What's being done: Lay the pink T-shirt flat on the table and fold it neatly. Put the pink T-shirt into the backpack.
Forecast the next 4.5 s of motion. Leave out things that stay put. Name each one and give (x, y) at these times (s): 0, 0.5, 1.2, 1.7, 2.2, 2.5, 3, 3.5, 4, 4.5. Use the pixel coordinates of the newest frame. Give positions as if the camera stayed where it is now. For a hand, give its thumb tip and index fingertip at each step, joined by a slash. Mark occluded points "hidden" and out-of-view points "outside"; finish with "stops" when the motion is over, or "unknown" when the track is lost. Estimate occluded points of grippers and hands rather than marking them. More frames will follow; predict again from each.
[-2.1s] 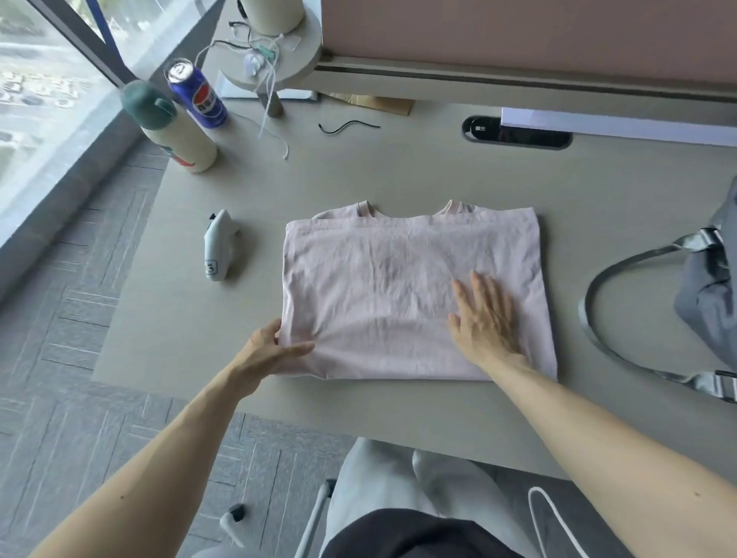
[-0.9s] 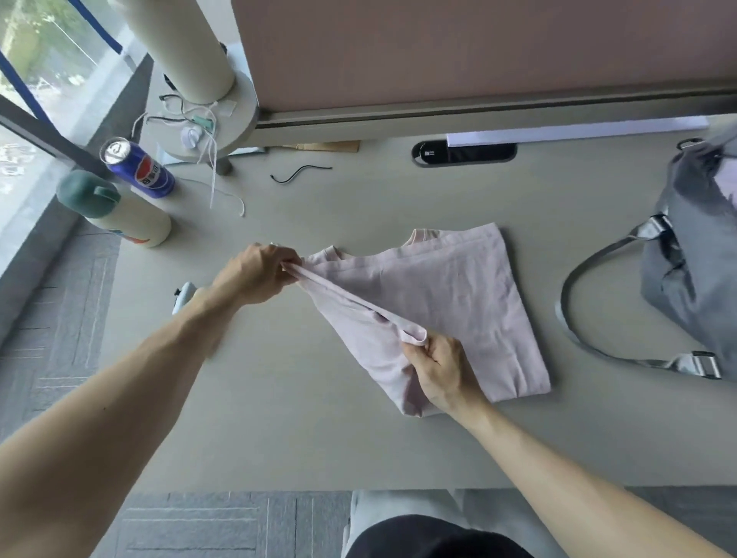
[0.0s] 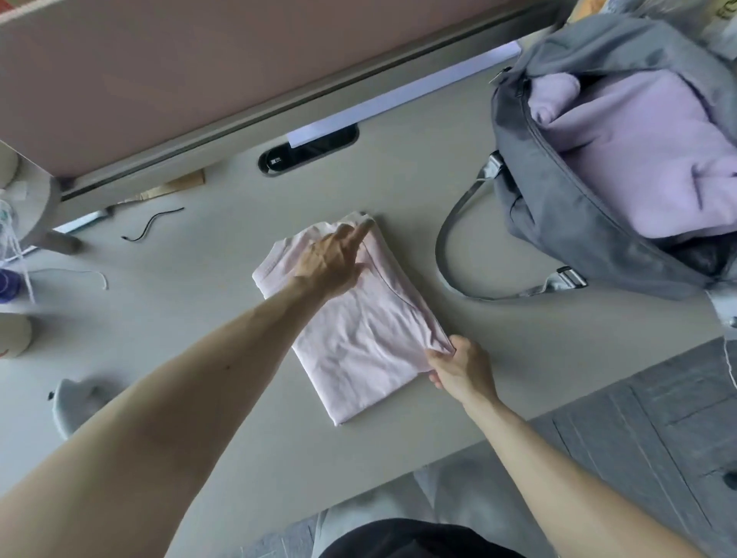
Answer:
pink T-shirt: (355, 320) (348, 315) (320, 282) (316, 275) (319, 276) (324, 284) (340, 198) hidden hidden outside
left hand: (366, 264)/(368, 225) (325, 391)/(333, 340) (294, 320)/(278, 355) (263, 282)/(268, 305) (285, 287)/(274, 302) (284, 286)/(284, 289) (265, 181)/(278, 184) unknown
right hand: (435, 355)/(449, 363) (417, 348)/(434, 349) (386, 265)/(397, 271) (352, 254)/(359, 236) (344, 267)/(354, 226) (346, 256)/(384, 236) (380, 153)/(417, 151) unknown

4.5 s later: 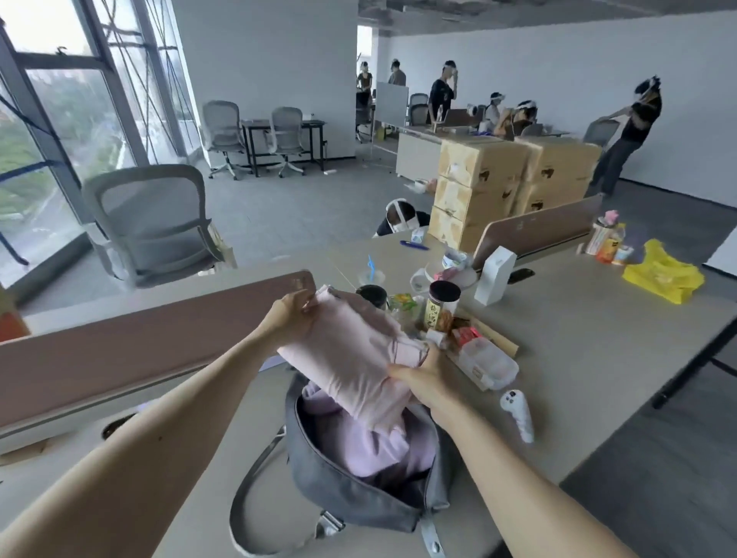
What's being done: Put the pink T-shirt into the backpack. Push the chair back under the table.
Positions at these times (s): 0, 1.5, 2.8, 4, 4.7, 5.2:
pink T-shirt: (351, 357) (390, 407) (373, 406) hidden hidden hidden
left hand: (307, 308)/(311, 306) (417, 398)/(380, 377) (364, 366)/(362, 355) unknown
right hand: (383, 365)/(406, 344) (423, 384)/(436, 389) (382, 395)/(378, 400) unknown

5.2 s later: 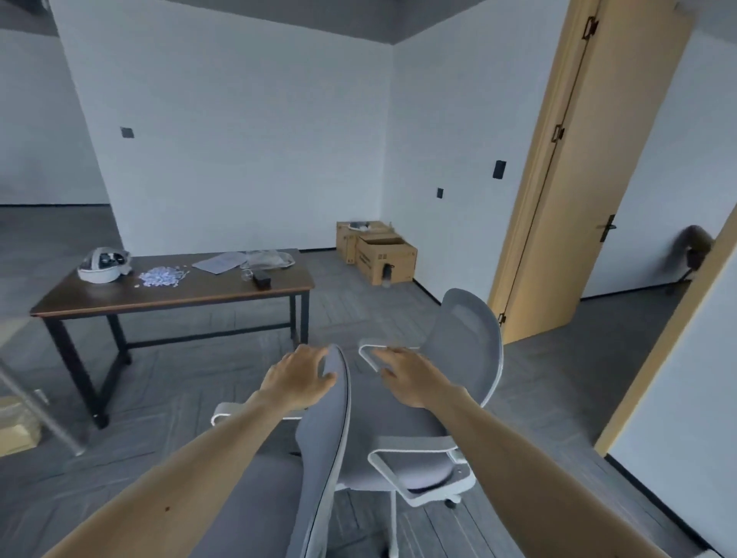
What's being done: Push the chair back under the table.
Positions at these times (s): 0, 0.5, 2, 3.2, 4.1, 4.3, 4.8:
grey office chair: (286, 472) (281, 497) (190, 471) (62, 452) outside outside outside
left hand: (336, 372)/(326, 351) (331, 389)/(324, 390) (192, 405)/(162, 408) (15, 384)/outside outside outside outside
right hand: (382, 366)/(377, 354) (346, 359)/(335, 360) (236, 348)/(220, 353) (87, 331)/(78, 341) outside outside (21, 298)/(16, 300)

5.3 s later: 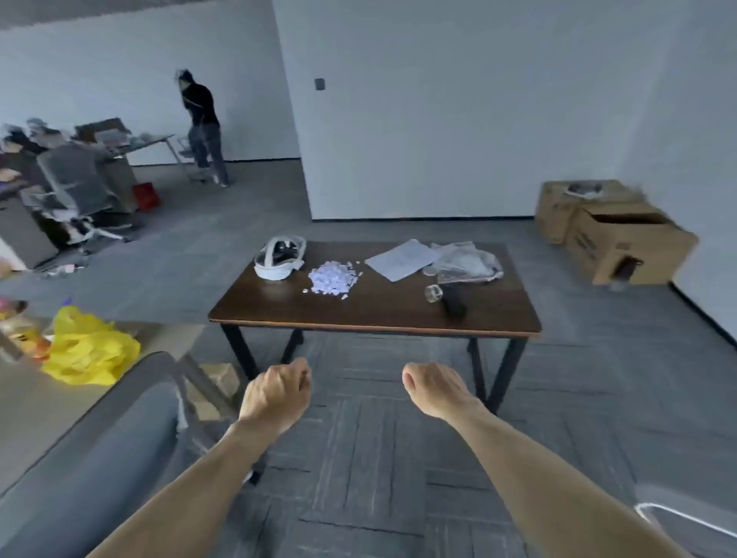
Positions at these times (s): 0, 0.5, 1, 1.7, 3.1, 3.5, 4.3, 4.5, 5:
grey office chair: (693, 518) (693, 518) (693, 518) (693, 518) outside outside outside (579, 532) (425, 404)
left hand: (304, 370)/(303, 381) outside unknown
right hand: (416, 376)/(415, 387) outside unknown

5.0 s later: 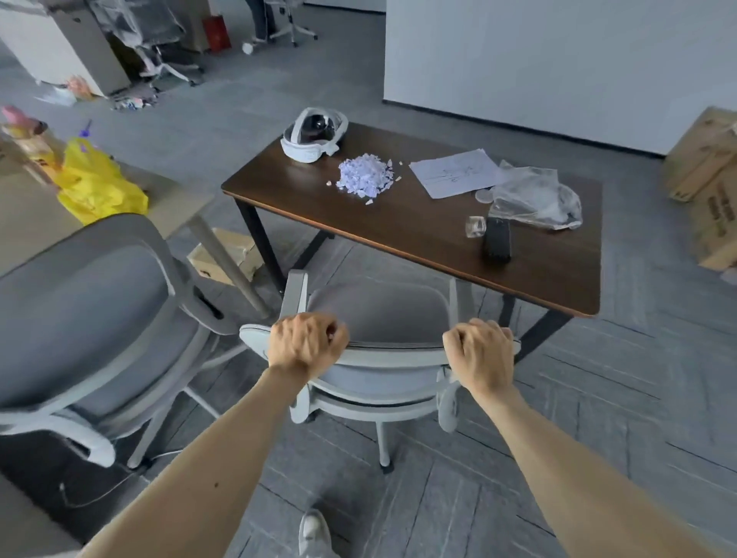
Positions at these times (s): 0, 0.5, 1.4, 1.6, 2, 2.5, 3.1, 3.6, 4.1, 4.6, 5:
grey office chair: (380, 362) (362, 304) (345, 273) (341, 289) stops
left hand: (337, 326)/(321, 337) (311, 215)/(297, 230) (292, 161)/(290, 175) (208, 146)/(207, 148) outside unknown
right hand: (460, 333)/(467, 358) (406, 234)/(407, 253) (361, 179)/(364, 195) (288, 143)/(295, 145) outside unknown

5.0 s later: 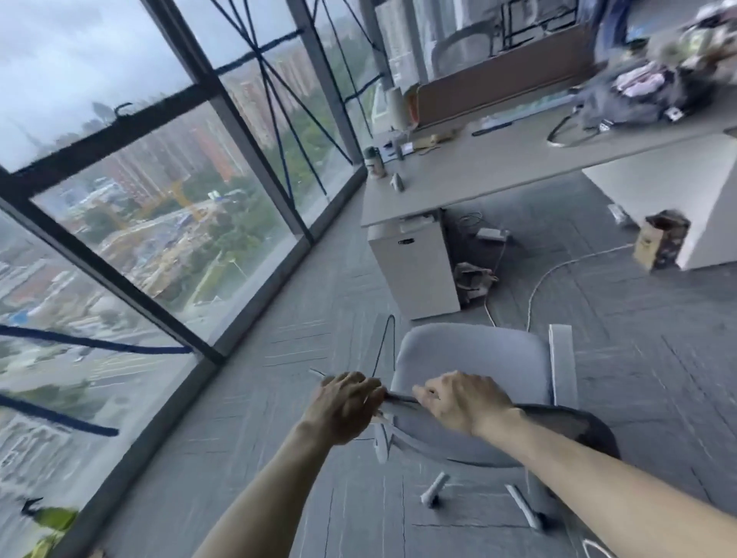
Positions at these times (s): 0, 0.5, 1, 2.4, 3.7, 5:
grey office chair with a hanging dark item: (466, 403) (461, 409) (501, 383) (585, 247) (632, 216) hidden
left hand: (385, 387)/(376, 393) (355, 359)/(345, 371) (405, 311)/(398, 323) (557, 140)/(549, 153) (631, 89)/(622, 98) (375, 133)/(359, 130)
right hand: (416, 384)/(442, 406) (455, 383)/(480, 406) (521, 337)/(537, 352) (659, 124)/(662, 133) (719, 64)/(710, 71) (409, 115)/(402, 117)

